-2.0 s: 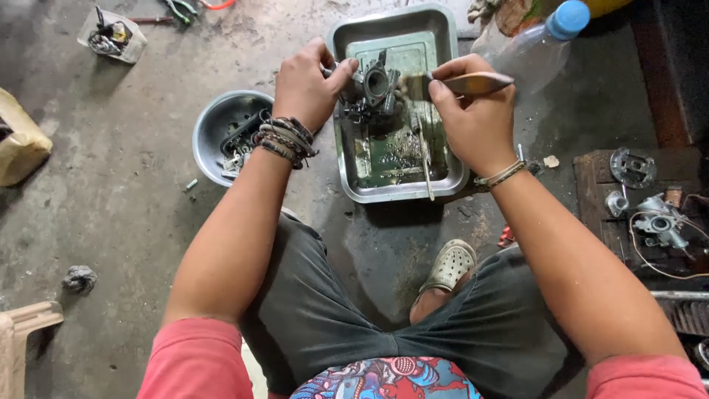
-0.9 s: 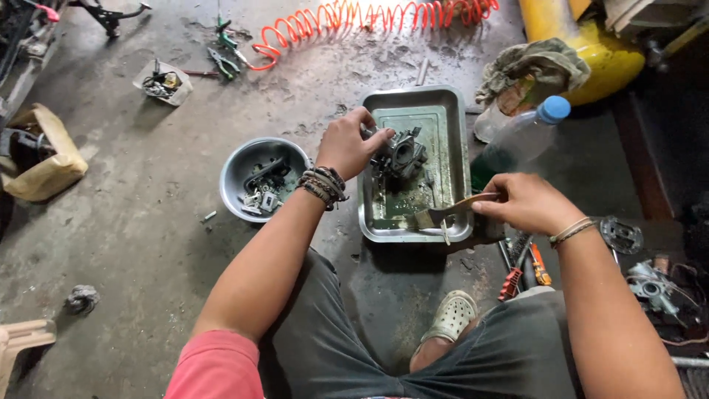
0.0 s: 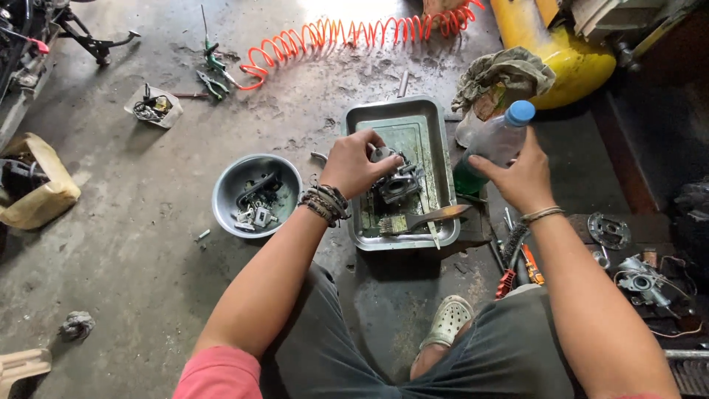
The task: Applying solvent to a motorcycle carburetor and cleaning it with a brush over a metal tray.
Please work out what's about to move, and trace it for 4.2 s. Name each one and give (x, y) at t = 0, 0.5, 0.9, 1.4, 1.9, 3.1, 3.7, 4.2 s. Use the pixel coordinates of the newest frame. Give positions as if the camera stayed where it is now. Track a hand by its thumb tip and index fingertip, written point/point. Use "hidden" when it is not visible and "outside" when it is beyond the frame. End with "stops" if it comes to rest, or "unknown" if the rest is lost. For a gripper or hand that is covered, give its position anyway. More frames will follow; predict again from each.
clear plastic solvent bottle with blue cap: (492, 149) (533, 137) (474, 172) (503, 149) (533, 145) (536, 142) (535, 147) (546, 150)
left hand: (402, 160)/(382, 153) (405, 153)/(392, 142) (408, 170)/(395, 146) (404, 178)/(390, 156) (411, 181)/(400, 160) (388, 175)/(395, 151) (387, 179)/(399, 156) (378, 175)/(398, 155)
right hand: (473, 160)/(507, 132) (524, 141)/(573, 102) (475, 207)/(475, 146) (471, 182)/(482, 144) (487, 191)/(496, 145) (480, 191)/(496, 162) (490, 193)/(503, 159) (493, 197)/(508, 161)

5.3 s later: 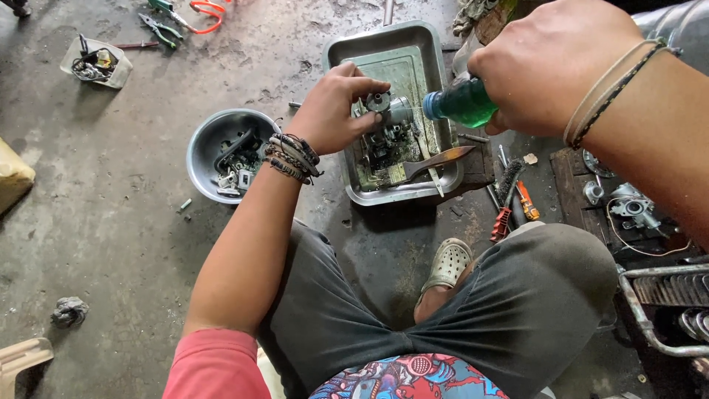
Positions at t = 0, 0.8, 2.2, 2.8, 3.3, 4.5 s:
left hand: (380, 117)/(390, 86) (379, 115)/(388, 83) (373, 115)/(394, 94) (376, 112)/(394, 88) (371, 111)/(392, 88) (370, 105)/(393, 87)
right hand: (497, 131)/(505, 86) (501, 136)/(511, 92) (511, 138)/(525, 92) (512, 136)/(521, 98) (502, 126)/(516, 82) (505, 127)/(513, 94)

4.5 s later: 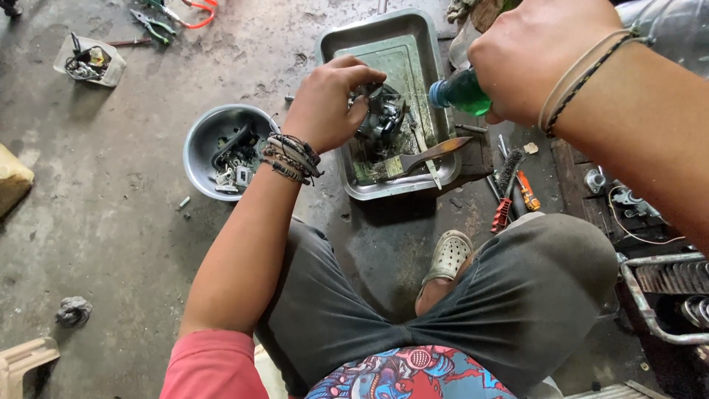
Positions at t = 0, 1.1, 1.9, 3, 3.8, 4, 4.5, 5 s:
clear plastic solvent bottle with blue cap: (582, 55) (578, 55) (564, 50) (563, 70) (554, 86) (552, 85) (572, 78) (568, 65)
left hand: (362, 97)/(385, 79) (376, 108)/(391, 92) (379, 112)/(392, 98) (359, 98)/(375, 87) (347, 90)/(376, 82) (355, 93)/(378, 83) (379, 103)/(385, 86) (391, 108)/(387, 89)
right hand: (501, 117)/(508, 82) (490, 86)/(497, 83) (479, 80)/(470, 80) (478, 105)/(479, 98) (468, 143)/(484, 101) (473, 136)/(487, 101) (485, 143)/(500, 102) (484, 137)/(495, 96)

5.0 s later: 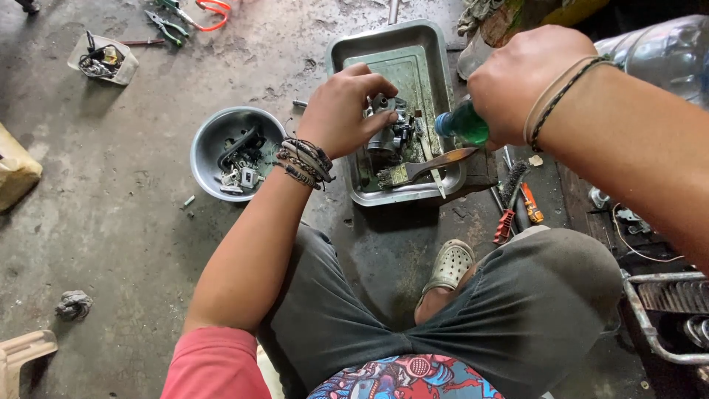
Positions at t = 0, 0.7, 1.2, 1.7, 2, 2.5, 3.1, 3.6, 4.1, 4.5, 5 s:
clear plastic solvent bottle with blue cap: (576, 82) (577, 68) (570, 63) (574, 55) (568, 46) (545, 52) (547, 67) (542, 88) (547, 91) (549, 98) (539, 103)
left hand: (399, 116)/(396, 98) (396, 108)/(385, 92) (399, 108)/(386, 93) (400, 104)/(380, 95) (400, 103)/(377, 93) (397, 102)/(370, 94) (393, 100)/(368, 94) (385, 91)/(376, 83) (381, 88)/(379, 72) (372, 100)/(375, 73) (366, 99)/(374, 74)
right hand: (490, 149)/(502, 109) (484, 93)/(478, 99) (478, 88)/(472, 93) (492, 86)/(479, 77) (494, 91)/(488, 73) (487, 96)/(485, 84) (471, 96)/(471, 91) (460, 112)/(455, 107) (477, 103)/(471, 89) (477, 118)/(474, 96) (464, 125)/(465, 94)

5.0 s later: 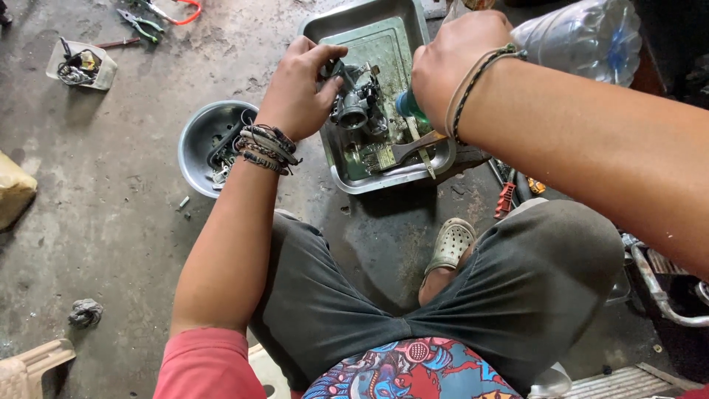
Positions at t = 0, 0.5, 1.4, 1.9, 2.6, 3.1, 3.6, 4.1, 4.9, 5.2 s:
grey metal carburetor: (354, 98) (356, 102) (357, 101) (358, 99) (360, 98) (361, 102) (364, 103) (371, 105) (362, 97) (359, 90)
clear plastic solvent bottle with blue cap: (523, 67) (528, 67) (522, 79) (523, 96) (537, 77) (533, 78) (537, 62) (540, 70) (548, 63) (567, 47)
left hand: (340, 80)/(345, 51) (339, 84)/(356, 55) (332, 83)/(356, 56) (339, 83)/(351, 54) (353, 77)/(335, 66) (370, 76)/(325, 82) (369, 78)/(343, 73) (376, 95)/(347, 87) (350, 50)/(324, 79) (332, 42)/(321, 78)
right hand: (444, 98)/(444, 63) (452, 94)/(451, 66) (432, 125)/(447, 82) (454, 109)/(455, 98) (457, 100)/(461, 75) (452, 100)/(455, 78) (453, 87)/(453, 65) (451, 95)/(454, 76) (460, 95)/(463, 84) (461, 112)/(482, 69)

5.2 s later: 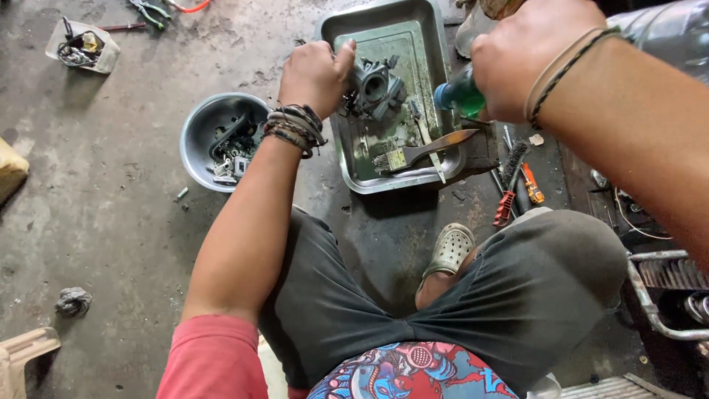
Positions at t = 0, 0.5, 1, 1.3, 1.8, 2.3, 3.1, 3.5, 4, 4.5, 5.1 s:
grey metal carburetor: (373, 90) (379, 82) (373, 71) (372, 63) (368, 56) (364, 60) (366, 87) (384, 93) (389, 91) (390, 88) (390, 102)
clear plastic solvent bottle with blue cap: (587, 60) (596, 40) (593, 38) (596, 48) (603, 49) (606, 61) (620, 87) (620, 82) (617, 83) (627, 83) (629, 66)
left hand: (351, 40)/(336, 76) (335, 35)/(328, 74) (326, 27)/(332, 59) (319, 37)/(329, 61) (312, 32)/(328, 48) (311, 33)/(327, 50) (326, 43)/(334, 57) (344, 37)/(346, 67) (343, 50)/(356, 60) (337, 45)/(355, 54) (346, 56)/(358, 69)
right hand: (477, 118)/(500, 77) (491, 108)/(501, 56) (500, 100)/(510, 36) (491, 116)/(511, 61) (498, 114)/(512, 62) (491, 125)/(520, 78) (505, 145)/(526, 94) (508, 137)/(530, 83) (509, 137)/(530, 86) (513, 138)/(529, 87) (507, 125)/(528, 68)

